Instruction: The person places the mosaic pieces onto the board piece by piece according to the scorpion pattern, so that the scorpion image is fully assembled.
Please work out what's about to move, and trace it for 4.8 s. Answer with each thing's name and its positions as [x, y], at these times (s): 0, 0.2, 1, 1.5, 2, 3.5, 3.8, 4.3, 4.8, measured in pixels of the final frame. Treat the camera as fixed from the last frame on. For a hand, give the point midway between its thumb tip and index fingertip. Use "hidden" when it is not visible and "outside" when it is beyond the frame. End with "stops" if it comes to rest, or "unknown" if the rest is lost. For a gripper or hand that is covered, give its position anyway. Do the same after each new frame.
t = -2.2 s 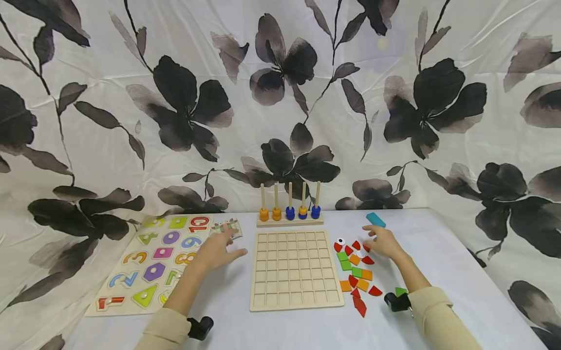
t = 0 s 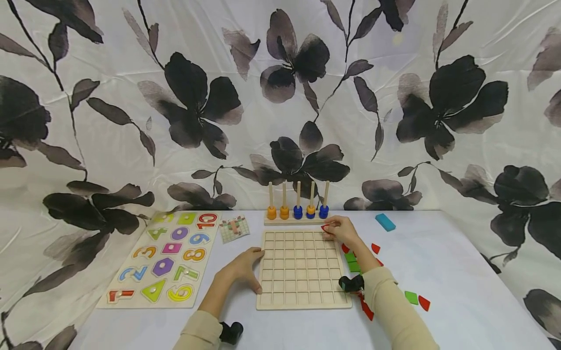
red quarter-circle tile: [326, 227] [323, 228] [321, 229] [318, 234] stops
red quarter-circle tile: [345, 249] [345, 249] [345, 249] [345, 249] [345, 249] [345, 249] [345, 249] [343, 248] [336, 233]
right hand: [316, 225] [315, 224] [312, 227] [309, 228] [309, 231] [341, 230] [339, 243] [334, 248] [327, 232]

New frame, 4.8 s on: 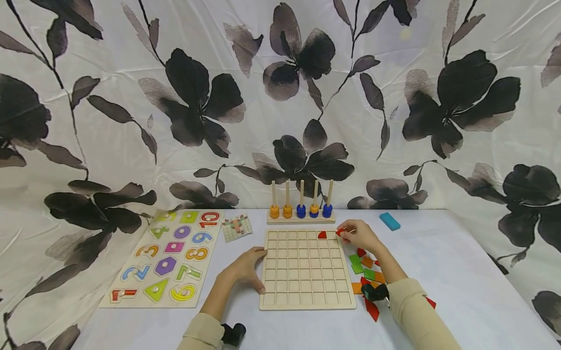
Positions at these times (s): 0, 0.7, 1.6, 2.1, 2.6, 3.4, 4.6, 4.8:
red quarter-circle tile: [340, 232] [331, 237] [332, 243] stops
green square tile: [354, 259] [354, 259] [354, 259] [354, 259] [354, 259] [355, 257] [321, 244] [322, 244]
right hand: [331, 232] [321, 235] [322, 243] [356, 238] [364, 249] [344, 258] [312, 243] [314, 241]

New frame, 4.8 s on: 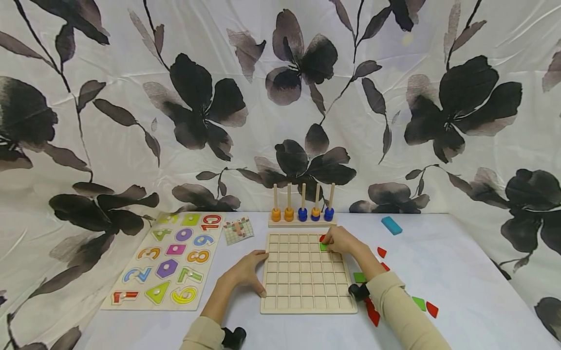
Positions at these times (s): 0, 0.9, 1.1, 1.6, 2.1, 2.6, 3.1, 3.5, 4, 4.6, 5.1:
red quarter-circle tile: [382, 252] [382, 252] [382, 252] [379, 250] [341, 237] [318, 236] [313, 245] stops
right hand: [316, 245] [375, 245] [372, 247] [367, 250] [331, 233] [309, 234] [304, 242] [302, 247] [307, 251] [359, 256] [361, 268]

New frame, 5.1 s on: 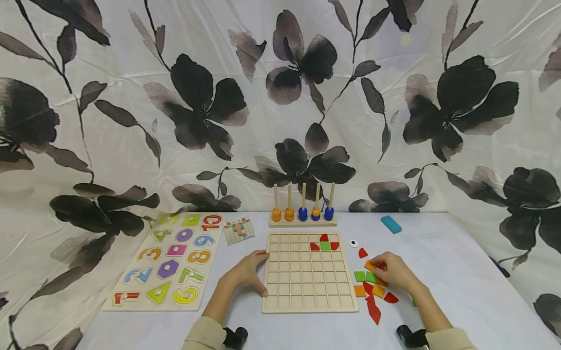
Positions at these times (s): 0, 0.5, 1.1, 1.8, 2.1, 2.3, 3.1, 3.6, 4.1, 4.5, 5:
orange square tile: [370, 265] [367, 264] [364, 260] [335, 244] [311, 239] [305, 242] stops
red quarter-circle tile: [363, 253] [363, 253] [363, 253] [363, 253] [363, 253] [363, 253] [363, 253] [363, 253] [360, 249] [354, 249] [336, 232]
right hand: [362, 266] [359, 266] [354, 263] [326, 244] [302, 241] [297, 244] [297, 244] [336, 238] [348, 250] [349, 251] [328, 230]

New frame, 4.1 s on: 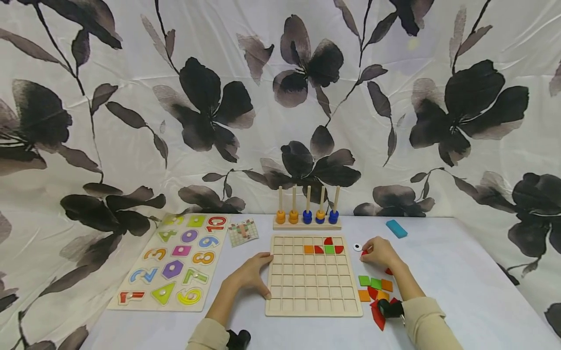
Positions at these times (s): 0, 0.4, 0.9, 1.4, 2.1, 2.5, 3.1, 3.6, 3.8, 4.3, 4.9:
red quarter-circle tile: [365, 253] [359, 253] [341, 235] [318, 236] [301, 237] [298, 249] stops
right hand: [352, 253] [353, 255] [332, 233] [309, 233] [291, 236] [290, 245] [292, 246] [338, 239] [363, 249] [379, 265] [377, 266]

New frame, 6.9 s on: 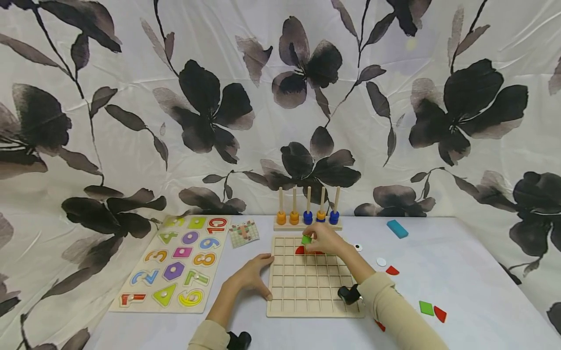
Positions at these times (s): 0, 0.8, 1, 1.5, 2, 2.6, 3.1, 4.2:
green square tile: [306, 240] [287, 248] stops
red quarter-circle tile: [393, 271] [393, 271] [393, 271] [393, 271] [393, 271] [393, 271] [390, 269] [315, 236]
right hand: [297, 240] [278, 248] [281, 249] [303, 243] [366, 252] [384, 268] [377, 269] [309, 233]

